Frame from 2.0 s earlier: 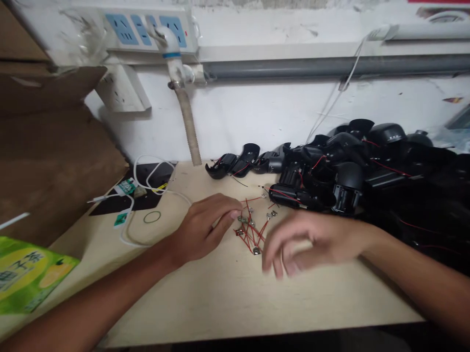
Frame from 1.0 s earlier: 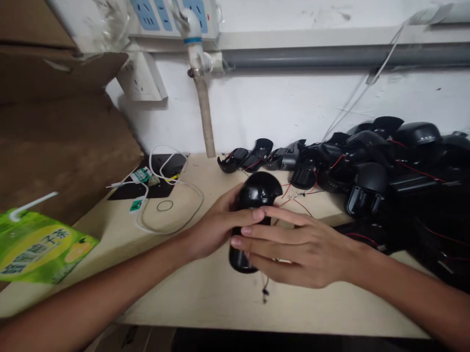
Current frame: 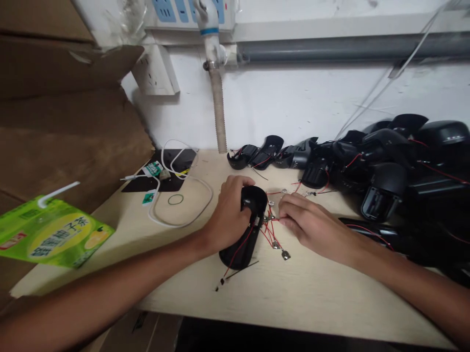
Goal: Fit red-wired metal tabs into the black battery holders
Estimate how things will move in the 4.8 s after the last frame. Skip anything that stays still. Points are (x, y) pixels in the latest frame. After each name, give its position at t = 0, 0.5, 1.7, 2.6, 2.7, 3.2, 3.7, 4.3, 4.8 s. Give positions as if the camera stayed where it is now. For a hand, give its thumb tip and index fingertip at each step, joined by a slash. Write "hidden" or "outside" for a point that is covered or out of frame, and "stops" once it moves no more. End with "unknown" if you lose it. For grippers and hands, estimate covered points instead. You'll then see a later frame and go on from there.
black battery holder: (245, 229) (256, 234) (273, 243) (273, 240) (275, 242) (276, 249) (270, 253) (269, 259) (268, 258)
red-wired metal tab: (273, 218) (282, 201) (286, 195) (295, 200) (294, 202) (279, 222) (274, 235) (268, 239) (269, 237)
left hand: (238, 206)/(253, 186) (259, 204)/(263, 195) (262, 203)/(264, 211) (262, 208)/(270, 210) (257, 208)/(269, 206) (255, 217)/(276, 217) (251, 218)/(273, 211) (253, 222)/(279, 211) (252, 221)/(277, 212)
right hand: (285, 216)/(285, 226) (289, 204)/(292, 208) (295, 198)/(288, 198) (293, 204)/(284, 203) (291, 204)/(281, 200) (278, 225)/(276, 227) (273, 235)/(272, 237) (267, 241)/(264, 247) (270, 238)/(265, 243)

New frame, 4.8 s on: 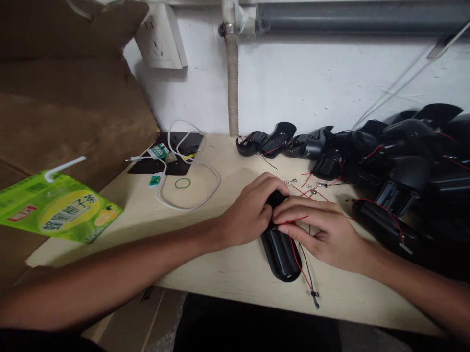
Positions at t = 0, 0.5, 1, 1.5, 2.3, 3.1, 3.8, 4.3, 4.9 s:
black battery holder: (280, 244) (279, 245) (279, 243) (281, 224) (278, 222) (266, 197) (261, 193) (269, 213) (262, 196)
red-wired metal tab: (281, 224) (282, 232) (277, 231) (278, 204) (278, 208) hidden hidden hidden hidden
left hand: (262, 207)/(289, 200) (260, 208)/(282, 202) (258, 207)/(282, 194) (257, 197)/(284, 184) (260, 196)/(291, 185) (241, 177)/(264, 156) (236, 174)/(261, 159) (252, 184)/(277, 177) (251, 176)/(268, 168)
right hand: (282, 225)/(276, 230) (285, 228)/(275, 241) (282, 226)/(275, 239) (273, 223)/(282, 191) (264, 227)/(266, 194) (280, 224)/(267, 192) (309, 189)/(303, 182) unknown

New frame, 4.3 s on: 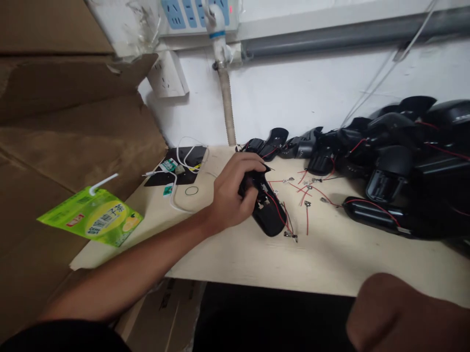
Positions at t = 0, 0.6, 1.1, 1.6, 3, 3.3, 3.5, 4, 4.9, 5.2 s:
black battery holder: (265, 203) (257, 190) (263, 192) (327, 314) hidden hidden hidden hidden hidden hidden
black battery holder: hidden hidden hidden hidden (278, 176) (244, 159) (245, 163) (250, 177) (272, 203) (273, 203)
red-wired metal tab: hidden hidden hidden hidden hidden hidden (276, 189) (293, 176) (284, 201) (285, 199)
left hand: (250, 182)/(268, 173) (247, 175)/(257, 166) (254, 166)/(242, 161) (256, 166)/(259, 181) (284, 199)/(282, 157) (253, 168)/(237, 143) (239, 168)/(233, 144) (237, 174)/(244, 152) (263, 191)/(271, 174) (265, 191)/(271, 174)

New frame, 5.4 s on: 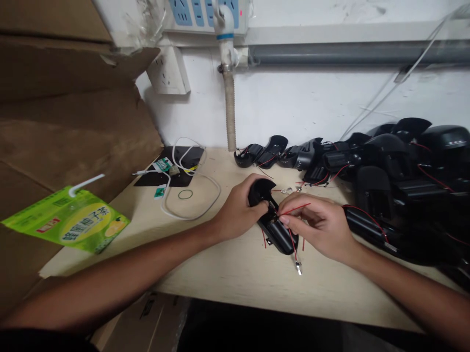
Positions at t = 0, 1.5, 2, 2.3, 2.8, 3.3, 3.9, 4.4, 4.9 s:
red-wired metal tab: (285, 213) (284, 221) (283, 221) (281, 221) (280, 218) (280, 218) (278, 221) (285, 222) (278, 226)
left hand: (265, 203)/(271, 186) (281, 202)/(275, 188) (281, 201)/(275, 188) (278, 201)/(275, 187) (273, 202)/(272, 189) (272, 202)/(271, 190) (270, 203)/(271, 192) (270, 206)/(273, 193) (265, 205)/(270, 195)
right hand: (281, 216)/(282, 218) (287, 223)/(290, 229) (286, 222)/(287, 228) (284, 224)/(280, 228) (282, 221)/(281, 225) (282, 221)/(283, 228) (279, 223)/(280, 227) (278, 225)/(288, 228) (280, 228)/(285, 232)

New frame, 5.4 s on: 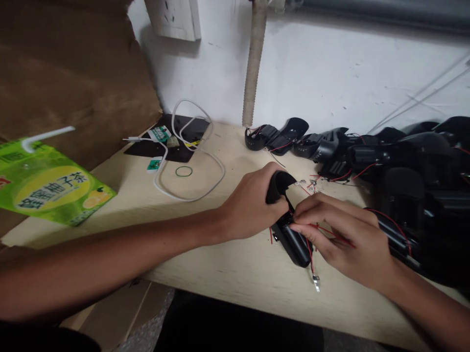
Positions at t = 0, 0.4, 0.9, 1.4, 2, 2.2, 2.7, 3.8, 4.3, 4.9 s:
black battery holder: (287, 221) (288, 221) (284, 222) (284, 220) (285, 222) (284, 221) (264, 178) (269, 188) (271, 199) (288, 215)
red-wired metal tab: (294, 223) (292, 223) (291, 226) (293, 223) (294, 224) (296, 226) hidden hidden (306, 224) (300, 225)
left hand: (279, 197)/(289, 184) (278, 197)/(289, 184) (278, 195)/(287, 182) (274, 193)/(286, 181) (274, 196)/(287, 185) (273, 196)/(287, 185) (247, 162)/(256, 151) (252, 170)/(264, 158) (259, 179)/(274, 167) (273, 195)/(295, 180)
right hand: (294, 226)/(300, 232) (293, 224)/(300, 233) (294, 232)/(297, 245) (293, 229)/(294, 232) (296, 227)/(289, 227) (297, 229)/(289, 228) (287, 294)/(275, 290) (295, 295)/(288, 306) (317, 225)/(312, 228) (315, 224)/(311, 232)

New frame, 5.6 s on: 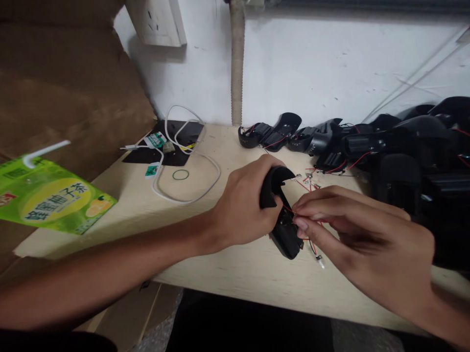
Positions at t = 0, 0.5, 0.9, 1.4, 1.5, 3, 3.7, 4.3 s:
black battery holder: (282, 213) (282, 213) (281, 213) (281, 214) (281, 214) (281, 215) (284, 227) (282, 225)
left hand: (266, 195)/(286, 181) (266, 194)/(285, 179) (267, 194)/(285, 178) (267, 194)/(284, 179) (267, 194)/(284, 179) (261, 189)/(278, 176) (266, 198)/(283, 190) (263, 199)/(282, 187)
right hand: (302, 217)/(301, 223) (309, 223)/(297, 228) (309, 230)/(294, 235) (310, 228)/(294, 234) (308, 228)/(293, 234) (296, 214)/(290, 193) (283, 219)/(283, 228) (280, 224)/(289, 233)

